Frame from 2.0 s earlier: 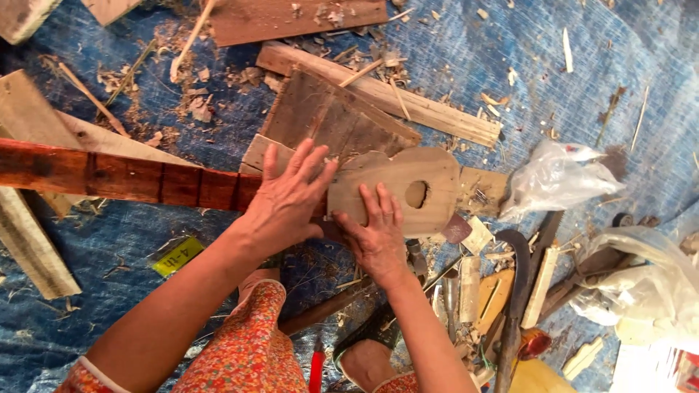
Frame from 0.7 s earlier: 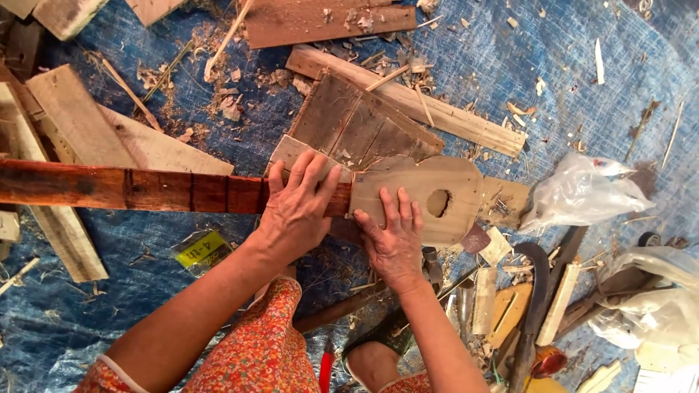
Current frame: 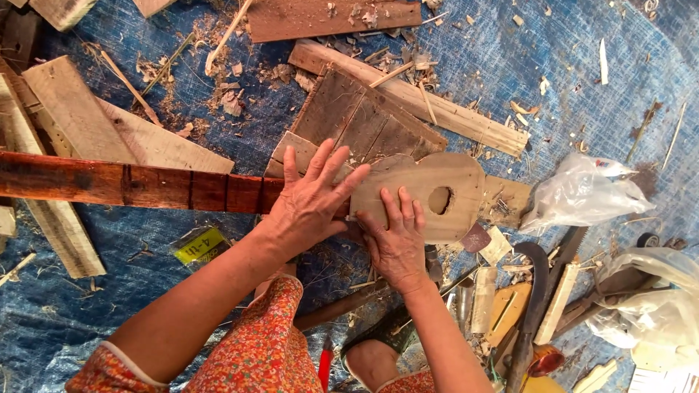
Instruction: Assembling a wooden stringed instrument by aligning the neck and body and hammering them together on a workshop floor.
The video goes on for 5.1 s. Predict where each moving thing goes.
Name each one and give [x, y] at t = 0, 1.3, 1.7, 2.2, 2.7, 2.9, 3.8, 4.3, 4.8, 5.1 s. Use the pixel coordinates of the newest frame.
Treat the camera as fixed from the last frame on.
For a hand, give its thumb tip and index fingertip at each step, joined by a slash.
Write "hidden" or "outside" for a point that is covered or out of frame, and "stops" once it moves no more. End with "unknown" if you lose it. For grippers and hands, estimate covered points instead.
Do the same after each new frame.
long wooden-handled claw hammer: [360, 297] [360, 297] [360, 297] [360, 297] [360, 297] [360, 297] [360, 297] [360, 297] [399, 334] [462, 333]
long red-brown fretted instrument neck: [164, 188] [158, 190] [161, 188] [161, 193] [159, 190] [157, 191] [161, 186] [182, 188] [159, 195] [153, 194]
left hand: [340, 226]/[356, 170] [341, 234]/[357, 163] [335, 215]/[334, 177] [329, 212]/[331, 177] [331, 206]/[333, 175] [327, 206]/[328, 180] [338, 223]/[336, 172] [358, 223]/[357, 173] [355, 227]/[351, 174] [352, 226]/[350, 175]
right hand: [361, 231]/[360, 207] [394, 219]/[386, 195] [364, 199]/[366, 170] [365, 199]/[366, 171] [364, 199]/[364, 172] [363, 201]/[361, 173] [364, 209]/[371, 173] [428, 284]/[430, 282] [435, 303]/[430, 296] [474, 300]/[469, 258]

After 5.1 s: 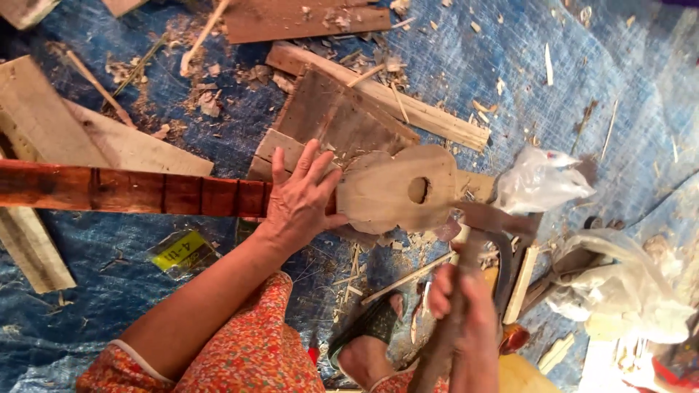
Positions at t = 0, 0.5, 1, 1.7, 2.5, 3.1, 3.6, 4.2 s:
long wooden-handled claw hammer: [454, 306] [386, 265] [421, 260] [408, 253] [407, 265] [410, 266] [411, 268] [397, 275]
left hand: [341, 219]/[338, 169] [345, 221]/[333, 174] [346, 222]/[335, 172] [347, 221]/[335, 173] [346, 222]/[334, 174] [346, 216]/[329, 177] [362, 230]/[369, 225] [372, 234]/[392, 214]
right hand: [460, 277]/[452, 241] [376, 208]/[380, 182] [386, 200]/[394, 170] [375, 204]/[388, 171] [360, 208]/[377, 176] [365, 203]/[378, 173] [365, 209]/[375, 180] [404, 298]/[397, 265]

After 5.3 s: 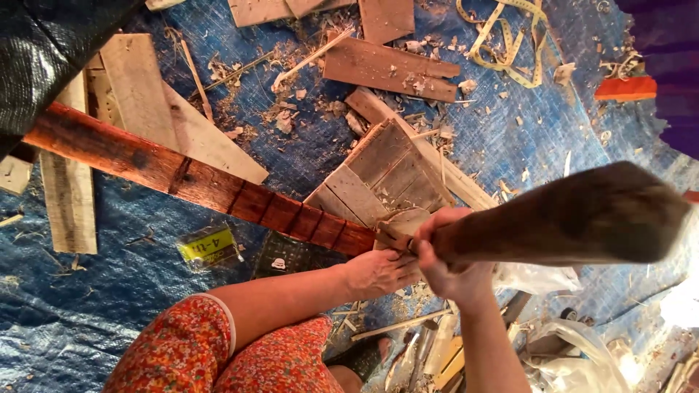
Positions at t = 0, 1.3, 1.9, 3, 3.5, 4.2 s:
long wooden-handled claw hammer: [497, 233] [503, 215] [472, 165] [487, 178] [449, 161] [512, 191]
pale wooden instrument body with sound hole: [411, 224] [408, 216] [377, 240] [449, 240] [447, 239] [433, 248]
long red-brown fretted instrument neck: [202, 186] [202, 186] [202, 186] [202, 186] [202, 186] [175, 179]
left hand: [410, 277]/[425, 268] [400, 272]/[412, 266] [400, 270]/[405, 273] [420, 302]/[418, 305] [385, 280]/[394, 277] [369, 248]/[367, 188]
right hand: [420, 247]/[420, 247] [426, 229]/[447, 229] [405, 215]/[414, 214] [466, 224]/[490, 231] [431, 196]/[440, 205] [446, 214]/[449, 226]

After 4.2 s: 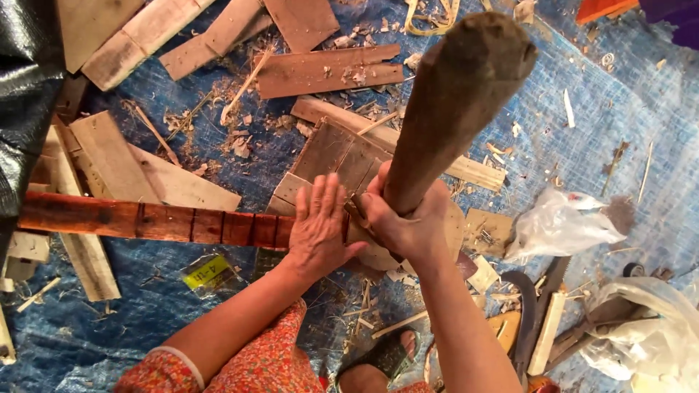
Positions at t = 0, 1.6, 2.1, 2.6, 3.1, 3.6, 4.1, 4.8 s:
long wooden-handled claw hammer: [424, 158] [412, 171] [469, 199] [483, 223] [497, 169] [529, 204] [531, 204] [564, 274]
pale wooden instrument body with sound hole: [421, 231] [414, 229] [418, 252] [397, 252] [380, 254] [382, 254] [400, 265] [389, 265]
long red-brown fretted instrument neck: [169, 223] [204, 212] stops
left hand: [363, 245]/[343, 189] [421, 301]/[433, 287] [423, 260]/[428, 239] [413, 272]/[414, 254] [407, 287]/[413, 245] [407, 285]/[413, 240] [382, 233]/[391, 206] [388, 252]/[401, 205]
right hand: [366, 196]/[375, 207] [374, 176]/[381, 184] [428, 200]/[432, 190] [447, 205]/[457, 214] [466, 162]/[474, 166] [478, 197]/[486, 196] [498, 196]/[504, 199] [512, 255]/[531, 259]

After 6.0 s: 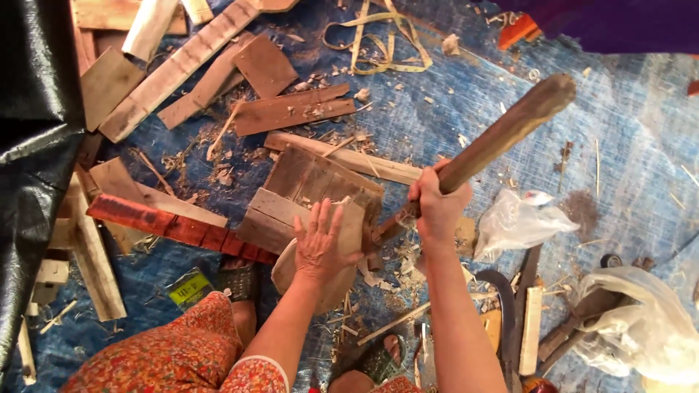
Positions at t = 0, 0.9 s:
long wooden-handled claw hammer: [452, 175] [478, 258]
right hand: [428, 168]/[432, 168] [441, 250]/[457, 243]

